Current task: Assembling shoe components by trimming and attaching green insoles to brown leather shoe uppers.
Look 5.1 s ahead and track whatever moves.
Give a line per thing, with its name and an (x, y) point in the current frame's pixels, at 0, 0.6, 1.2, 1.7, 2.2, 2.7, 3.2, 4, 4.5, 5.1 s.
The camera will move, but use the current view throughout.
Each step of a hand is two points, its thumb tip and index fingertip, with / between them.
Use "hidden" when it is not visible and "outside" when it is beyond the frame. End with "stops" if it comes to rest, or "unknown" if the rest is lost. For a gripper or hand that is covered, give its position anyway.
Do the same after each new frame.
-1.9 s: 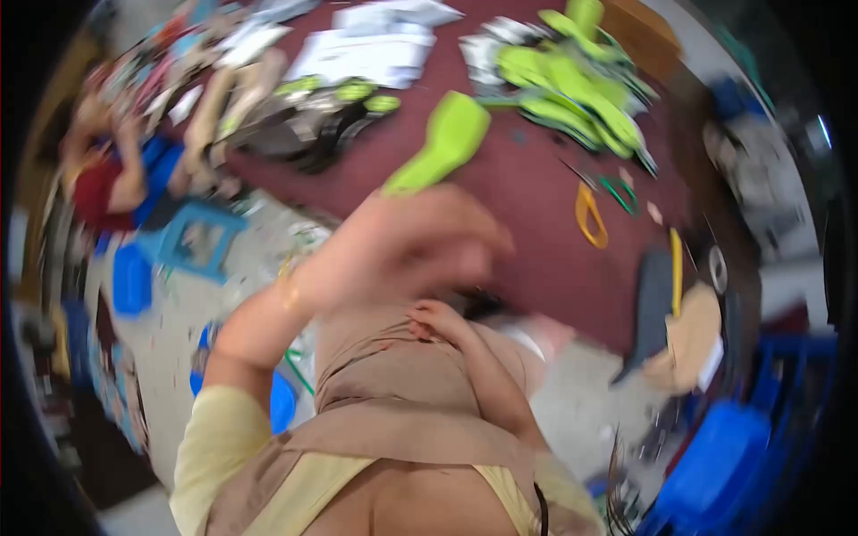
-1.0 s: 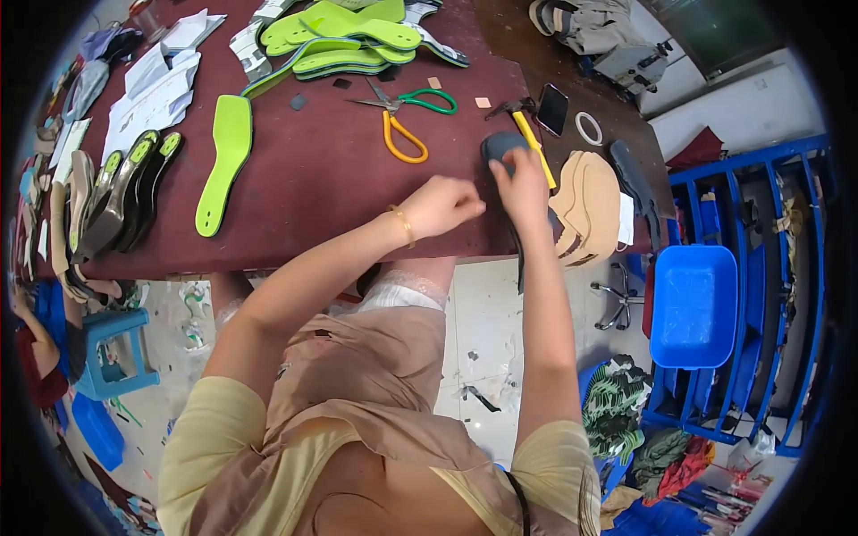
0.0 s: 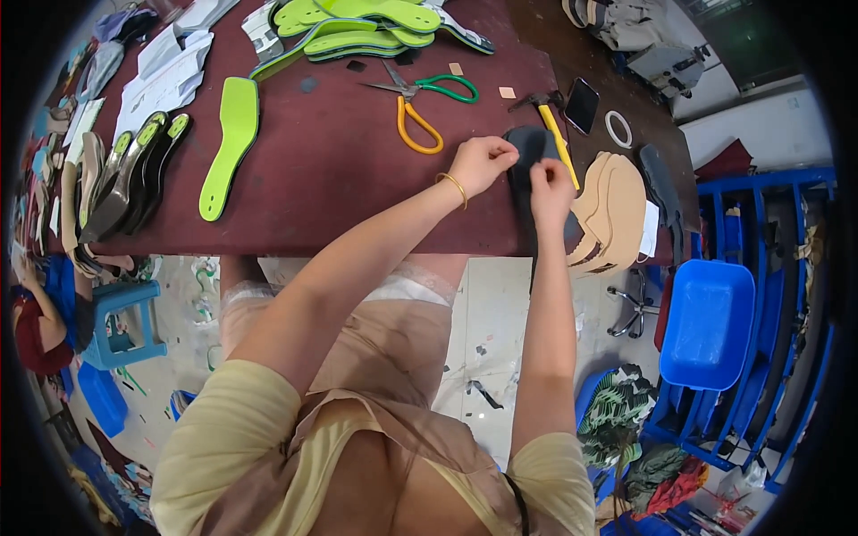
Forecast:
lime green insole: (232, 145) (232, 145) (232, 145) (232, 145) (232, 145) (232, 145) (232, 145) (232, 145) (232, 145) (279, 146)
dark leather cover piece with grey backing: hidden (558, 222) (330, 255) (226, 269) (247, 246) (261, 264) (199, 262) (127, 323) (130, 275) (121, 227)
dark leather cover piece with grey backing: (531, 167) (453, 316) (113, 450) (160, 316) (242, 275) (232, 280) (484, 312) (517, 196) (503, 189) (503, 189)
left hand: (511, 157)/(511, 151) (535, 260)/(533, 234) (329, 300)/(316, 273) (272, 291)/(272, 279) (267, 243)/(270, 240) (297, 241)/(301, 231) (168, 253)/(183, 244) (120, 319)/(132, 297) (134, 251)/(152, 230) (220, 135)/(215, 121)
right hand: (536, 165)/(541, 166) (550, 243)/(556, 240) (342, 321)/(383, 262) (273, 312)/(293, 288) (322, 250)/(331, 256) (294, 257)/(318, 258) (594, 318)/(591, 300) (490, 121)/(514, 113) (260, 154)/(295, 116) (289, 180)/(322, 131)

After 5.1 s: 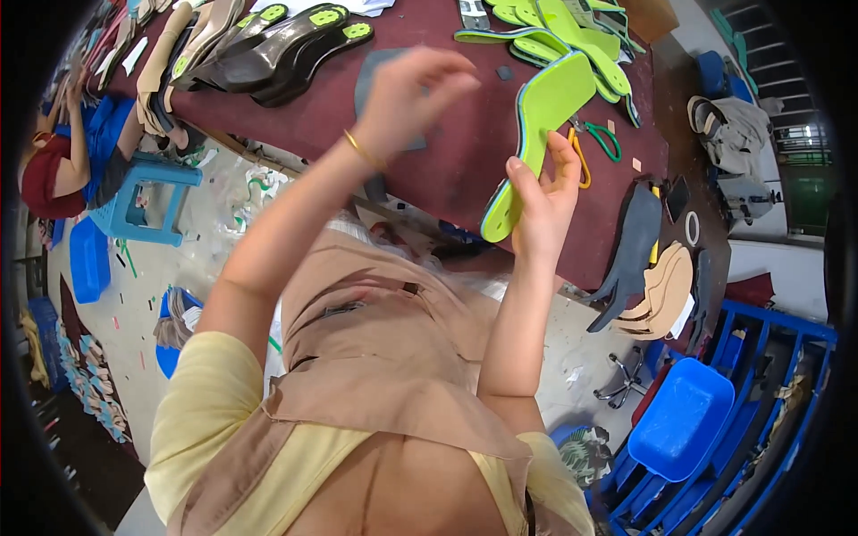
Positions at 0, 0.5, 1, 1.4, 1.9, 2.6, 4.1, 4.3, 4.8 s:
lime green insole: (535, 131) (470, 131) (451, 125) (434, 111) (359, 123) (326, 122) (417, 149) (406, 149) (426, 137)
left hand: (459, 76)/(456, 59) (444, 119)/(448, 105) (415, 111)/(423, 101) (240, 170)/(236, 159) (321, 132)/(318, 118) (294, 135)/(290, 122) (281, 298)/(271, 304) (292, 255)/(288, 257) (403, 213)/(410, 202)
right hand: (514, 160)/(552, 137) (457, 176)/(501, 139) (426, 169)/(481, 135) (420, 166)/(467, 131) (353, 191)/(399, 131) (320, 189)/(351, 139) (427, 201)/(443, 162) (416, 201)/(432, 162) (436, 174)/(451, 140)

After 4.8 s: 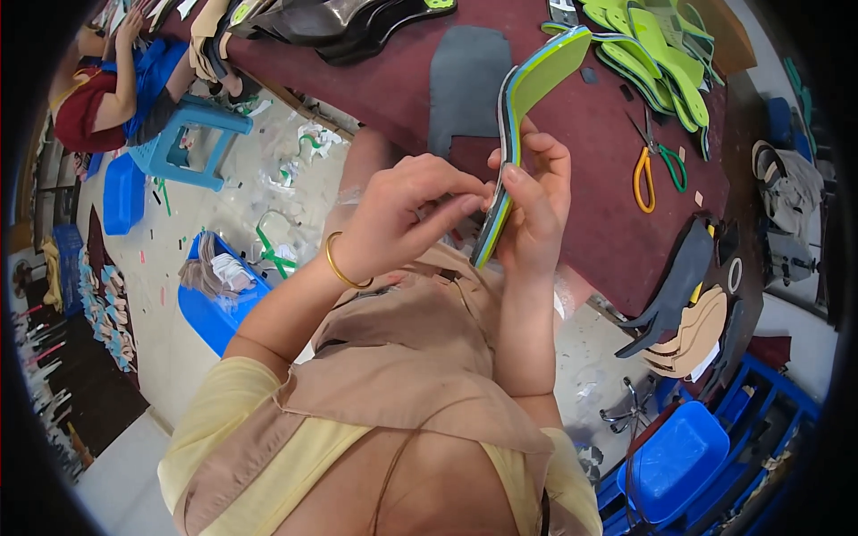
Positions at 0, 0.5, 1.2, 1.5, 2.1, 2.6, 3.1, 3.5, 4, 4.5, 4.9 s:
lime green insole: (513, 127) (522, 129) (502, 211) (494, 237) (569, 247) (533, 234) (546, 220) (558, 229) (599, 273) (579, 269) (585, 257)
dark leather cover piece with grey backing: (466, 87) (466, 87) (466, 87) (466, 87) (468, 84) (511, 156) (504, 188) (508, 194) (556, 206) (530, 226) (529, 223)
left hand: (470, 202)/(479, 192) (463, 212)/(473, 203) (527, 147)/(541, 107) (531, 141)/(522, 141) (472, 41)/(438, 19) (490, 140)/(516, 137) (487, 137)/(552, 160) (476, 138)/(539, 163) (323, 142)/(324, 116) (508, 218)/(484, 234) (444, 171)/(459, 165)
right hand: (512, 167)/(532, 133) (503, 168)/(537, 139) (508, 276)/(536, 214) (503, 297)/(522, 236) (548, 302)/(556, 264) (533, 282)/(550, 228) (543, 255)/(558, 227) (596, 261)/(567, 215) (631, 284)/(606, 223) (608, 295)/(567, 244) (605, 280)/(570, 231)

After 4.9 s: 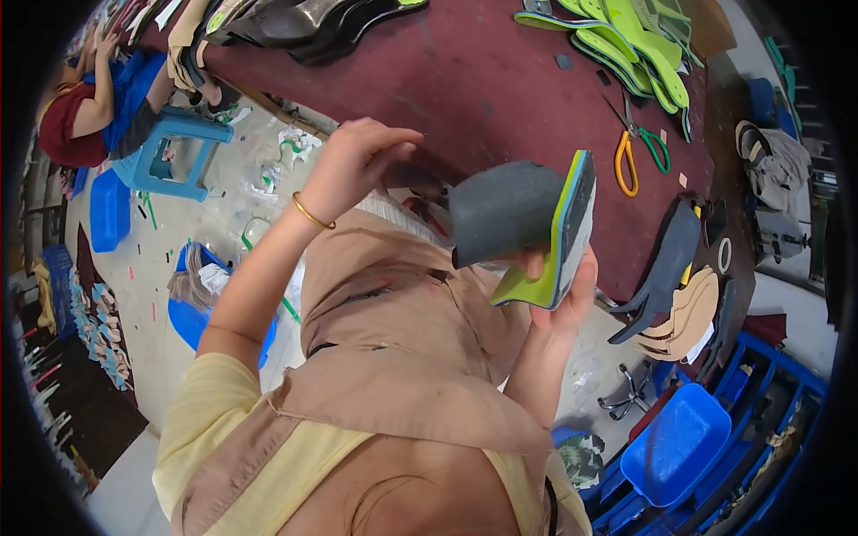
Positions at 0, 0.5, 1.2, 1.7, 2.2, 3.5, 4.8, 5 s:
lime green insole: (566, 241) (535, 216) (495, 196) (489, 193) (489, 192) (487, 189) (575, 144) (563, 142)
dark leather cover piece with grey backing: (504, 210) (469, 167) (436, 193) (433, 191) (432, 193) (447, 183) (521, 148) (513, 141)
left hand: (416, 165)/(431, 158) (435, 124)/(493, 134) unknown
right hand: (588, 263)/(549, 216) (528, 251)/(542, 216) (495, 235)/(511, 208) (491, 232)/(505, 205) (492, 231)/(504, 210) (509, 176)/(499, 146) (597, 152)/(607, 115) (589, 149)/(603, 112)

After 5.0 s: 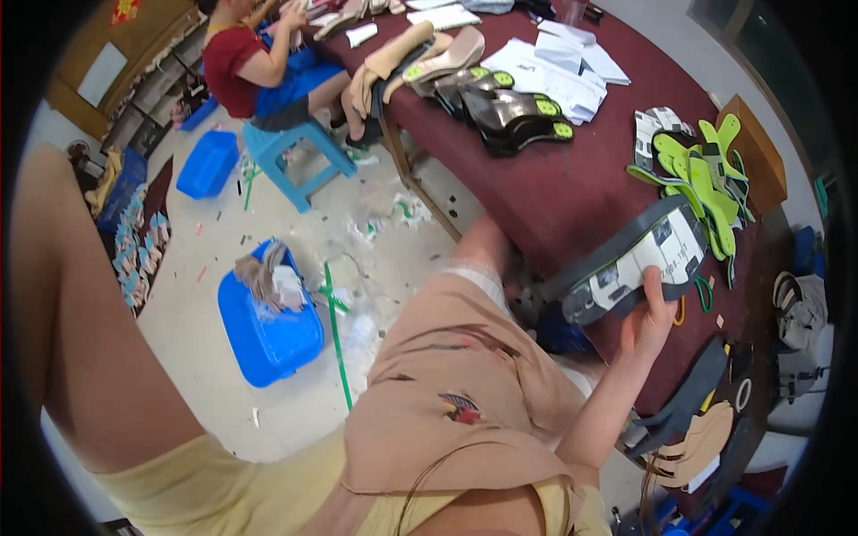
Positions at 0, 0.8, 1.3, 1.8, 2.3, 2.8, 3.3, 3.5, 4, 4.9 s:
lime green insole: (638, 265) (634, 288) (679, 281) (691, 286) (686, 229) (678, 225) (649, 222) (643, 220) (623, 204) (628, 216)
dark leather cover piece with grey backing: (610, 255) (615, 268) (666, 258) (677, 265) (697, 241) (693, 245) (649, 224) (643, 222) (620, 203) (628, 216)
left hand: (398, 101)/(411, 76) (535, 116)/(548, 80) (591, 201)/(606, 158) (656, 250)/(663, 266) (660, 157)/(679, 211) (630, 169)/(655, 205) (662, 231)/(663, 232) (656, 243)/(658, 237) (633, 210)/(630, 231) (638, 229)/(638, 241)
right hand: (654, 271)/(668, 250) (634, 296)/(648, 280) (666, 295)/(684, 276) (695, 298)/(704, 274) (669, 243)/(672, 231) (652, 239)/(659, 234) (657, 246)/(656, 246) (651, 254)/(648, 254) (638, 253)/(626, 245) (660, 224)/(634, 228)

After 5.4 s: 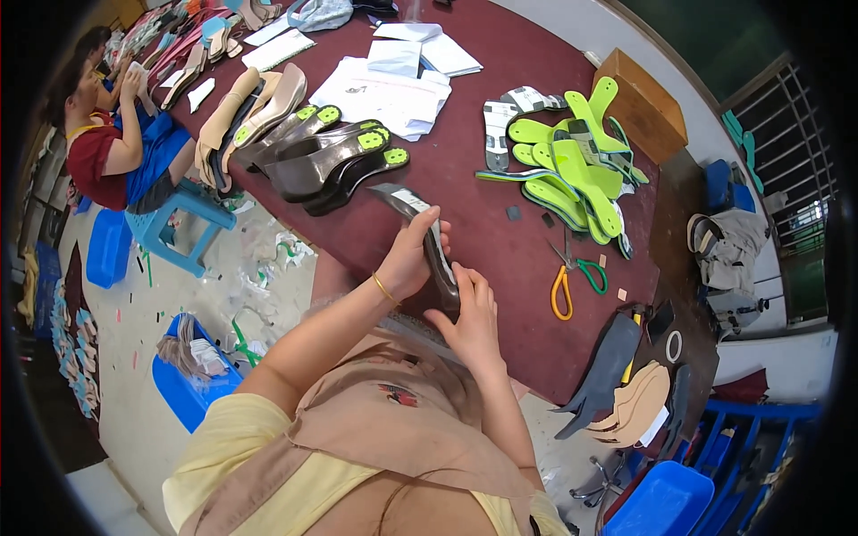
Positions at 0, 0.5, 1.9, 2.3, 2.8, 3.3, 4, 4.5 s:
lime green insole: (432, 244) (453, 261) (473, 279) (472, 293) (439, 275) (446, 252) (380, 274) (415, 273)
dark leather cover piece with grey backing: (434, 251) (431, 248) (439, 252) (457, 285) (421, 305) (429, 305) (383, 298) (408, 297)
yellow-handled scissors: (562, 284) (562, 284) (562, 284) (562, 284) (562, 284) (562, 284) (567, 289) (539, 328)
left hand: (430, 206)/(443, 222) (448, 265)/(462, 256) (467, 285)/(465, 265) (475, 311)/(462, 285) (460, 272)/(449, 267) (470, 248)/(463, 238) (394, 219)/(406, 228) (444, 188)/(451, 215)
right hand: (440, 308)/(463, 265) (481, 293)/(482, 274) (505, 295)/(507, 305) (552, 308)/(552, 306) (481, 276)/(478, 278) (475, 253)/(475, 255) (570, 287)/(586, 269) (510, 334)/(554, 276)

